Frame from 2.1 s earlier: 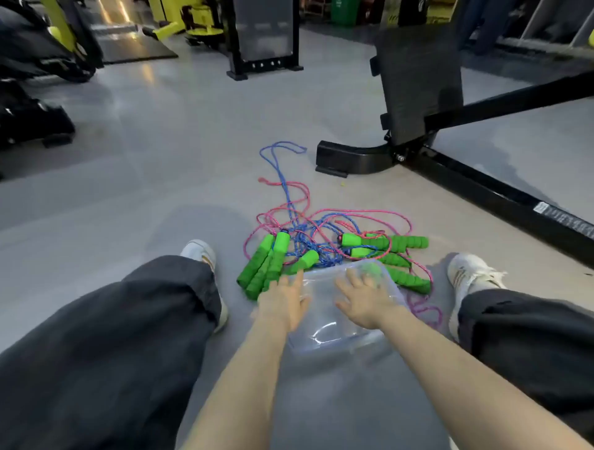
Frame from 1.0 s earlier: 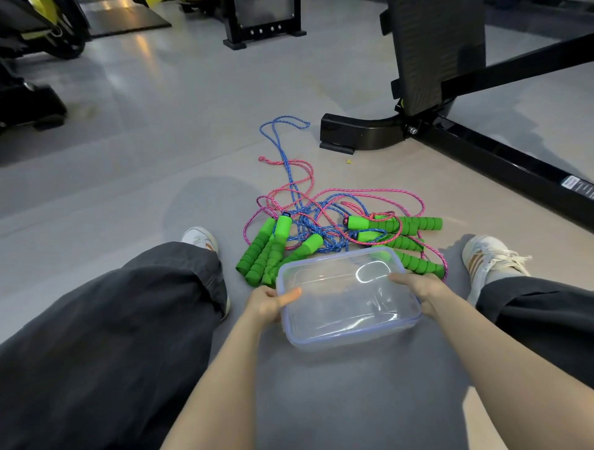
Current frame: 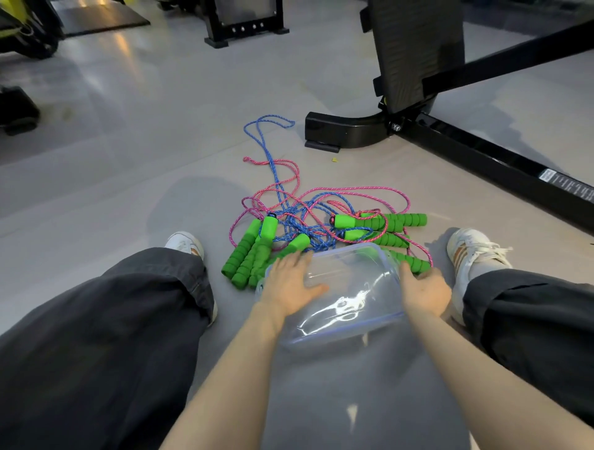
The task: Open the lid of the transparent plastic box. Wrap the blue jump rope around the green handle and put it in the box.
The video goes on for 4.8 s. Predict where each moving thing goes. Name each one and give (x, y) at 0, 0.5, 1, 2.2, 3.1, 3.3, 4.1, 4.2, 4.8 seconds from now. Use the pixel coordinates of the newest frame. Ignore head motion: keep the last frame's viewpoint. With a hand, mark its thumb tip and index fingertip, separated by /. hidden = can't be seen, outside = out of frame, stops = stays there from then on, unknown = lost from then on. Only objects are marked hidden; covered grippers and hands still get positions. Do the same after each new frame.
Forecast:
transparent plastic box: (336, 301) (340, 324) (341, 322) (341, 316) (350, 270) (347, 290) (357, 333) (348, 335) (344, 319)
clear lid with blue seal: (336, 292) (340, 320) (341, 318) (376, 190) (358, 288) (351, 309) (354, 345) (345, 346) (340, 336)
left hand: (327, 283)/(310, 245) (313, 287)/(300, 304) (305, 290)/(287, 294) (294, 252)/(287, 250) (306, 270)/(307, 277) (308, 280)/(304, 283) (295, 286)/(257, 284) (296, 285)/(271, 275) (282, 295)/(278, 307)
right hand: (405, 264)/(415, 280) (373, 285)/(377, 290) (367, 277)/(395, 285) (396, 222)/(393, 215) (384, 276)/(378, 284) (372, 272)/(362, 286) (384, 302)/(366, 277) (373, 301)/(357, 283) (396, 321)/(401, 317)

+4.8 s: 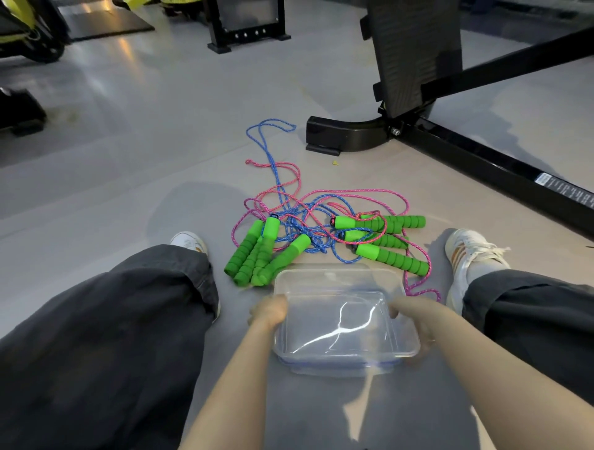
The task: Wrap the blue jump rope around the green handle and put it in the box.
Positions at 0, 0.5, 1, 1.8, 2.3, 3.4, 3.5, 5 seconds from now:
transparent plastic box: (343, 317) (338, 289) stops
clear lid with blue seal: (340, 334) (331, 293) stops
blue jump rope with green handles: (275, 255) (273, 237) (274, 239) (289, 170) (292, 166) (291, 103) (274, 76) (224, 115)
left hand: (283, 295)/(279, 307) (272, 246)/(256, 247) (287, 263)/(261, 246) (293, 199)/(291, 202) (298, 204)/(293, 201) (311, 114)/(318, 126) (299, 94)/(299, 109) (261, 124)/(243, 132)
right hand: (395, 320)/(400, 316) (370, 237)/(372, 246) (320, 230)/(325, 235) (315, 210)/(330, 158) (334, 193)/(317, 175) (325, 86)/(320, 109) (311, 121)/(303, 116) (376, 132)/(372, 104)

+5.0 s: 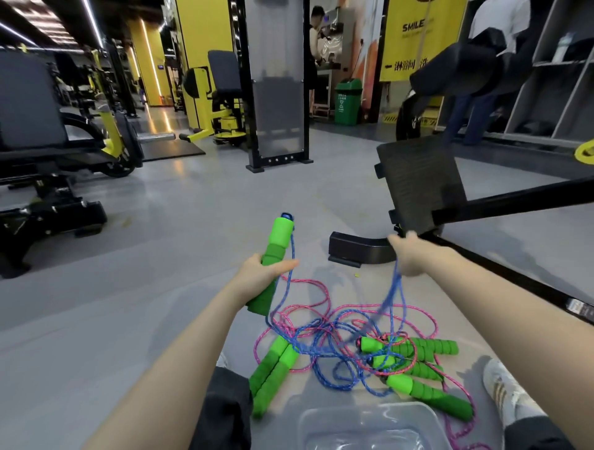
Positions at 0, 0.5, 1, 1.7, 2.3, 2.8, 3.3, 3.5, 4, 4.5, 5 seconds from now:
blue jump rope with green handles: (274, 263) (317, 285) (337, 291) (317, 296) (352, 310) (318, 291) (355, 324) (363, 308) (326, 279) (355, 326) (370, 318)
left hand: (300, 262)/(283, 265) (337, 285)/(336, 306) (358, 271)/(363, 315) (326, 268)/(323, 311) (366, 286)/(350, 331) (328, 266)/(321, 303) (371, 297)/(363, 335) (376, 281)/(367, 329) (331, 253)/(340, 284) (379, 297)/(363, 332) (393, 332)/(374, 342)
right hand: (401, 268)/(394, 242) (353, 278)/(337, 255) (355, 248)/(365, 249) (355, 313)/(346, 314) (372, 282)/(371, 282) (372, 303)/(368, 308) (368, 272)/(362, 278) (371, 306)/(386, 302) (372, 310)/(371, 314) (376, 270)/(351, 272) (379, 300)/(362, 305)

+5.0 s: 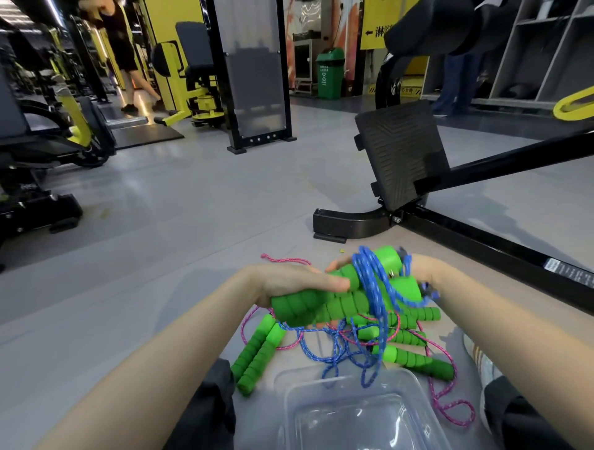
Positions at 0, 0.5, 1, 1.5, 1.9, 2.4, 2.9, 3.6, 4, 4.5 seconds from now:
blue jump rope with green handles: (343, 291) (300, 256) (309, 283) (331, 298) (333, 296) (323, 271) (298, 261) (333, 291) (307, 231) (306, 223)
left hand: (359, 304)/(345, 315) (313, 226)/(316, 263) (328, 249)/(312, 295) (352, 278)/(339, 313) (335, 295)/(321, 316) (315, 247)/(317, 289) (302, 240)/(295, 269) (334, 273)/(328, 306) (295, 213)/(312, 249) (293, 205)/(314, 241)
right hand: (355, 272)/(339, 279) (344, 275)/(343, 276) (346, 239)/(328, 242) (343, 256)/(345, 271) (354, 258)/(358, 267) (351, 285)/(348, 297) (345, 262)/(339, 275) (346, 266)/(337, 273) (319, 257)/(328, 268) (322, 222)/(321, 223)

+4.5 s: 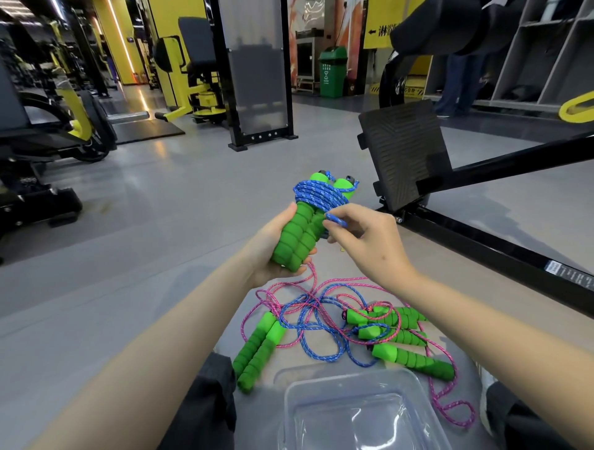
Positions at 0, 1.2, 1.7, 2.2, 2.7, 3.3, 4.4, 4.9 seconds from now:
blue jump rope with green handles: (311, 221) (334, 232) (329, 229) (326, 229) (327, 232) (326, 245) (361, 427) (360, 415)
left hand: (297, 202)/(318, 239) (327, 216)/(346, 240) (320, 212)/(338, 241) (319, 213)/(336, 242) (320, 213)/(342, 245) (318, 224)/(336, 254) (339, 429)/(334, 406) outside/(315, 444)
right hand: (327, 220)/(326, 221) (368, 190)/(371, 188) (340, 224)/(344, 204) (339, 219)/(343, 211) (345, 216)/(345, 202) (332, 233)/(342, 215) outside/(373, 401) (379, 434)/(369, 374)

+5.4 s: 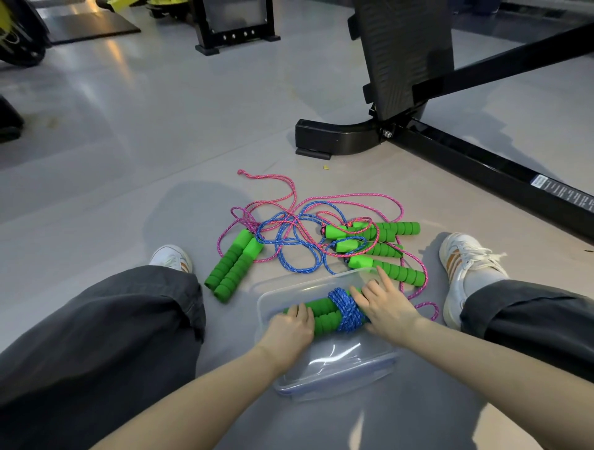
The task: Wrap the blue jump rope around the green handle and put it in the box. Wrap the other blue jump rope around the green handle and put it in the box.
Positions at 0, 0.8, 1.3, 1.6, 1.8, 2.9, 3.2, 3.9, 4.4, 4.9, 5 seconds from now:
blue jump rope with green handles: (369, 243) (369, 243) (369, 243) (359, 239) (363, 239) (372, 210) (374, 150) (312, 111) (322, 126) (296, 105) (271, 69)
pink jump rope with green handles: (234, 264) (238, 254) (239, 260) (233, 238) (233, 227) (249, 277) stops
left hand: (291, 345)/(292, 333) (246, 266)/(230, 251) (240, 283)/(221, 268) (236, 259)/(218, 252) (240, 252)/(226, 246) (329, 207)/(304, 175) (382, 185)/(356, 142) (347, 143)/(320, 117) (348, 160)/(336, 139) (325, 92)/(335, 86) (288, 43)/(299, 45)
right hand: (361, 321)/(351, 280) (323, 248)/(323, 245) (331, 246)/(326, 243) (358, 234)/(351, 233) (380, 243)/(374, 245) (395, 216)/(385, 196) (380, 146)/(350, 135) (305, 103)/(305, 100) (311, 97)/(312, 86) (312, 105)/(290, 95) (305, 165)/(279, 145)

